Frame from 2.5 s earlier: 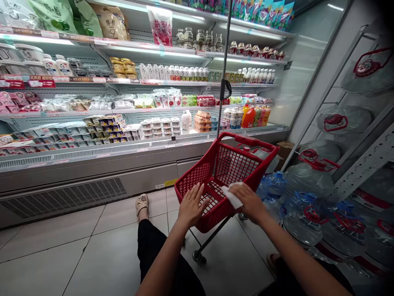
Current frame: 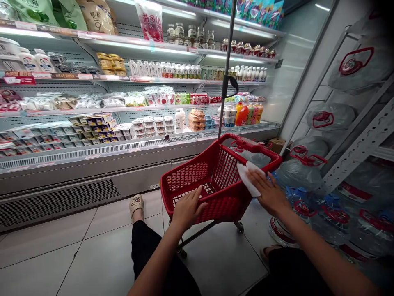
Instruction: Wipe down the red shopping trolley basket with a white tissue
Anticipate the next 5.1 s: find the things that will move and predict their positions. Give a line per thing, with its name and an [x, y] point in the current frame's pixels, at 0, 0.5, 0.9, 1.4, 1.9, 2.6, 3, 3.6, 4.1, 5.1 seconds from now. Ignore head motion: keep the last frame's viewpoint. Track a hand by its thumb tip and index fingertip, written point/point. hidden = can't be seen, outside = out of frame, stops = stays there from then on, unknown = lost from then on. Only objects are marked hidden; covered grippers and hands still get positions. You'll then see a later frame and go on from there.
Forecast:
white tissue: [249, 177] [228, 182] [243, 181] [233, 194] [244, 209] [242, 215] [258, 205] [254, 220] [269, 197] [222, 188]
left hand: [206, 204]/[203, 186] [205, 203]/[200, 185] [217, 230]/[214, 199] [218, 218]/[213, 188] [215, 225]/[214, 194] [227, 214]/[228, 192] [227, 221]/[229, 196] [229, 216]/[234, 194] [213, 194]/[212, 180] [210, 196]/[208, 177]
right hand: [256, 188]/[248, 174] [233, 189]/[225, 175] [246, 187]/[238, 174] [235, 202]/[226, 188] [246, 216]/[237, 199] [229, 224]/[227, 204] [264, 215]/[259, 199] [248, 229]/[247, 210] [269, 201]/[271, 192] [211, 194]/[210, 179]

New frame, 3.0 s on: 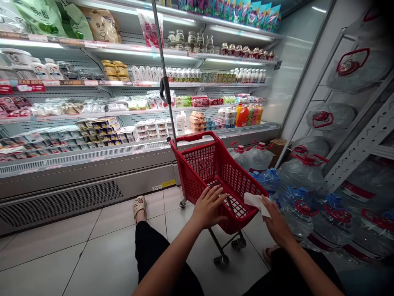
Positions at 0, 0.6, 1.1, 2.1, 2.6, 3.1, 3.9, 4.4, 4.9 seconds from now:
red shopping trolley: [217, 183] [220, 188] [218, 188] [209, 184] [210, 183] [213, 181] [215, 188] [217, 184] [220, 183]
white tissue: [257, 203] [252, 217] [267, 196] [221, 186] [226, 186] [223, 188] [217, 192] [260, 193] [229, 190]
left hand: [226, 219]/[228, 194] [228, 214]/[232, 192] [212, 192]/[211, 179] [209, 194]/[207, 176] [215, 192]/[211, 177] [220, 197]/[216, 174] [210, 194]/[204, 181] [209, 189]/[205, 179] [209, 189]/[206, 178]
right hand: [262, 213]/[257, 197] [247, 226]/[246, 207] [268, 200]/[269, 191] [210, 192]/[210, 179] [220, 190]/[219, 179] unknown

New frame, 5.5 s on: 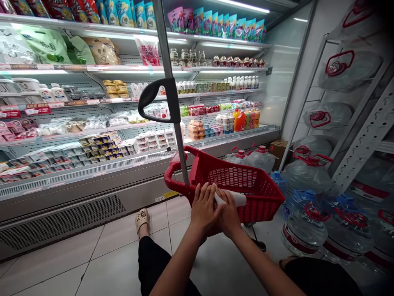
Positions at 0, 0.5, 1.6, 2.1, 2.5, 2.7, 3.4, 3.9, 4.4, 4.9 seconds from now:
red shopping trolley: [225, 192] [224, 190] [221, 192] [218, 191] [212, 195] [211, 194] [212, 189] [218, 190] [223, 193] [227, 198]
white tissue: [231, 198] [272, 208] [250, 225] [224, 231] [234, 212] [236, 206] [221, 209] [231, 200] [225, 209] [276, 184]
left hand: [224, 204]/[217, 185] [214, 195]/[211, 178] [227, 214]/[218, 196] [217, 208]/[214, 193] [207, 214]/[205, 197] [212, 217]/[210, 200] [203, 203]/[200, 190] [208, 210]/[203, 195] [210, 209]/[203, 192] [200, 208]/[195, 193]
right hand: [219, 204]/[217, 187] [260, 211]/[257, 195] [254, 231]/[243, 214] [240, 244]/[226, 226] [256, 230]/[237, 214] [243, 229]/[230, 210] [222, 226]/[207, 211] [227, 213]/[218, 203] [223, 224]/[206, 206] [270, 197]/[260, 180]

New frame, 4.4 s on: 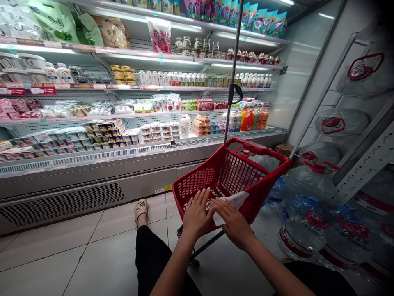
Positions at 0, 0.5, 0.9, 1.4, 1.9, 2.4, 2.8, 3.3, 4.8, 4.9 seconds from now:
red shopping trolley: [228, 191] [231, 196] [234, 195] [227, 194] [221, 188] [221, 186] [219, 186] [219, 185] [222, 191] [224, 192]
white tissue: [229, 206] [286, 187] [243, 207] [279, 180] [226, 204] [244, 181] [233, 207] [241, 196] [260, 221] [267, 217]
left hand: [213, 206]/[207, 188] [204, 203]/[199, 188] [217, 212]/[213, 193] [209, 208]/[203, 190] [218, 215]/[209, 190] [213, 214]/[209, 190] [224, 220]/[219, 194] [218, 223]/[216, 192] [244, 225]/[243, 200] [236, 219]/[237, 198]
right hand: [226, 221]/[210, 202] [277, 199]/[269, 182] [232, 219]/[221, 200] [270, 191]/[263, 175] [221, 218]/[207, 202] [239, 191]/[232, 178] [235, 221]/[221, 203] [244, 205]/[232, 192] [244, 233]/[235, 215] [254, 232]/[244, 214]

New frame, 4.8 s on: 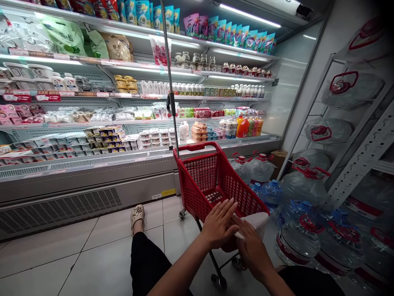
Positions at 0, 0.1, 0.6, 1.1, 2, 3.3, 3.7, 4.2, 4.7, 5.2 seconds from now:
red shopping trolley: [217, 194] [219, 195] [224, 197] [229, 201] [232, 199] [231, 199] stops
white tissue: [252, 224] [259, 220] [266, 220] [270, 227] [257, 217] [270, 217] [263, 213] [270, 208] [221, 202] [252, 206]
left hand: [237, 227]/[236, 203] [230, 221]/[231, 201] [235, 214]/[233, 196] [212, 195]/[212, 185] [221, 199]/[215, 187] [227, 205]/[223, 188] [222, 207]/[222, 190] [214, 203]/[216, 187] [216, 204]/[216, 183] [217, 203]/[214, 183]
right hand: [238, 236]/[229, 219] [247, 234]/[238, 217] [252, 229]/[248, 211] [267, 234]/[260, 211] [252, 224]/[257, 202] [234, 206]/[232, 194] [253, 217]/[259, 199] [269, 211]/[260, 198] [201, 203]/[200, 186] [250, 210]/[250, 194]

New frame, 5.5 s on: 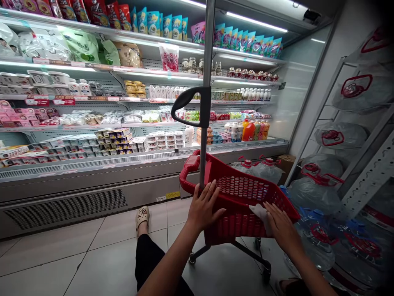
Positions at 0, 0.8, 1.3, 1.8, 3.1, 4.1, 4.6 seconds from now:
white tissue: [262, 215] [250, 213] [251, 213] [228, 203] [242, 208] [256, 214] [226, 206]
left hand: [225, 209]/[222, 188] [226, 206]/[222, 190] [222, 205]/[221, 190] [224, 204]/[224, 187] [235, 201]/[239, 198] [229, 204]/[227, 187] [219, 201]/[226, 181]
right hand: [267, 218]/[264, 203] [247, 219]/[257, 207] [259, 214]/[256, 209] [234, 204]/[228, 197] [245, 213]/[242, 194] [263, 222]/[256, 202] [230, 212]/[224, 195]

